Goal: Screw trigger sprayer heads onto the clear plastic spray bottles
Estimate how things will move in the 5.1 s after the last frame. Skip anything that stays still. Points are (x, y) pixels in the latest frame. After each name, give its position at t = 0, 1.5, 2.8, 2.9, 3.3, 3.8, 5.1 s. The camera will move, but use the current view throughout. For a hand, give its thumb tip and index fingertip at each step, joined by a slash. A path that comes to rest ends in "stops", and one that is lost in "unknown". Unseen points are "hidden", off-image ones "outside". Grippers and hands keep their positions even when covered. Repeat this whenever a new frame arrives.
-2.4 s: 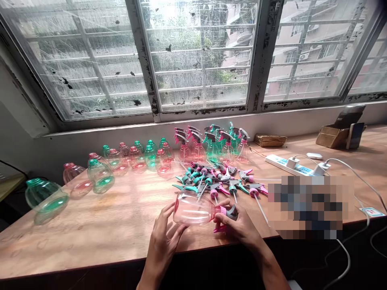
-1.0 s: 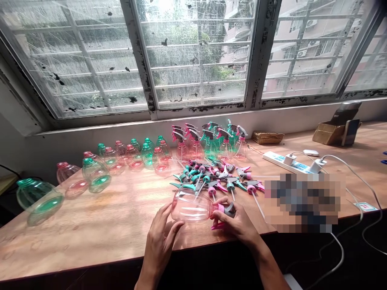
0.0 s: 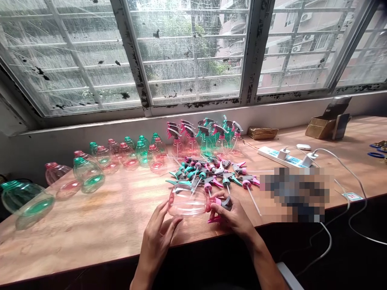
left hand: (178, 217)/(175, 200) (177, 209)/(177, 192) (178, 209)/(177, 196) (178, 210)/(177, 194) (178, 211)/(175, 205) (178, 212)/(178, 197) (175, 214)/(173, 199)
right hand: (211, 205)/(213, 201) (209, 206)/(213, 201) (209, 205)/(212, 200) (210, 205)/(213, 200) (208, 208)/(211, 202) (207, 207)/(210, 204) (205, 213)/(210, 207)

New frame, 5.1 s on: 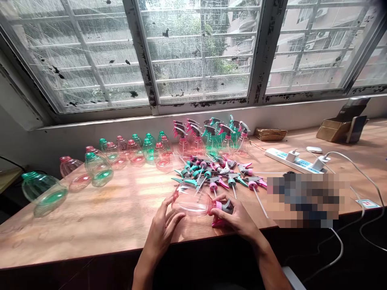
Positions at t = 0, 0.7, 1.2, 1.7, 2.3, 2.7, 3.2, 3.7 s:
clear pink plastic bottle: (192, 201) (192, 200) (193, 199) (194, 201) (186, 200) (198, 197) (203, 202) (257, 138)
pink and grey trigger sprayer head: (224, 208) (223, 208) (226, 207) (227, 207) (222, 214) (233, 210) (238, 207) (291, 144)
left hand: (181, 210)/(179, 195) (183, 211)/(179, 196) (184, 212)/(180, 195) (184, 215)/(179, 200) (175, 205)/(167, 180) (184, 209)/(184, 176) (180, 201)/(186, 177) (241, 157)/(236, 148)
right hand: (211, 211)/(215, 205) (210, 213)/(215, 205) (214, 205)/(215, 209) (217, 200)/(215, 212) (206, 223)/(209, 213) (220, 208)/(220, 213) (227, 203)/(225, 207) (277, 142)/(293, 138)

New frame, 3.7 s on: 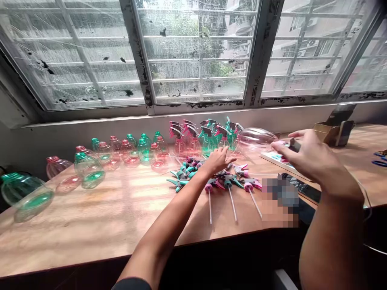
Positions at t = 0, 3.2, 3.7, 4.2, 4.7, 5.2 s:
clear pink plastic bottle: (255, 140) (241, 152) stops
pink and grey trigger sprayer head: (288, 147) (248, 136) stops
pile of pink and teal sprayer heads: (211, 175) (176, 195) (173, 189) stops
clear green plastic bottle: (90, 171) (90, 171) (91, 168) (97, 175) (106, 212) (190, 261)
teal and grey trigger sprayer head: hidden hidden hidden hidden (199, 198) (238, 163)
left hand: (238, 159)/(233, 149) (161, 167)/(156, 158) (109, 154)/(97, 144) (111, 165)/(98, 156) (113, 206)/(99, 193) (184, 285)/(193, 227)
right hand: (274, 144)/(289, 140) (198, 182)/(203, 162) unknown

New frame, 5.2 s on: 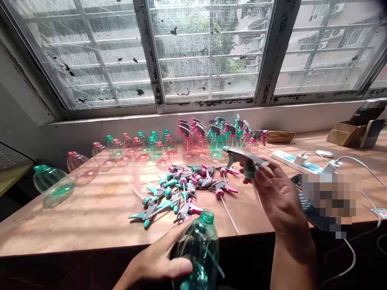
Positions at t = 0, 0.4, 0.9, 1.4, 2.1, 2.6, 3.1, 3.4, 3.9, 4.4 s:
clear green plastic bottle: (197, 254) (214, 207) (199, 215) (195, 215) (203, 211) (199, 211) stops
teal and grey trigger sprayer head: (247, 161) (281, 162) (301, 163) (288, 172) (236, 192) (236, 198) (238, 202) (241, 206) (242, 210) (241, 211)
left hand: (192, 276)/(200, 223) (216, 214)/(212, 186) (202, 230)/(199, 196) (201, 224)/(198, 197) (200, 224)/(191, 191) (199, 231)/(184, 185) (199, 232)/(185, 187) (197, 230)/(186, 187) (195, 225)/(183, 185) (193, 223)/(182, 186)
right hand: (246, 175)/(245, 163) (289, 176)/(279, 169) (294, 179)/(322, 155) (278, 186)/(296, 165) (233, 201)/(230, 185) (227, 208)/(224, 198) (223, 210)/(223, 205) (224, 213)/(224, 207) (224, 213)/(226, 212) (223, 214)/(226, 216)

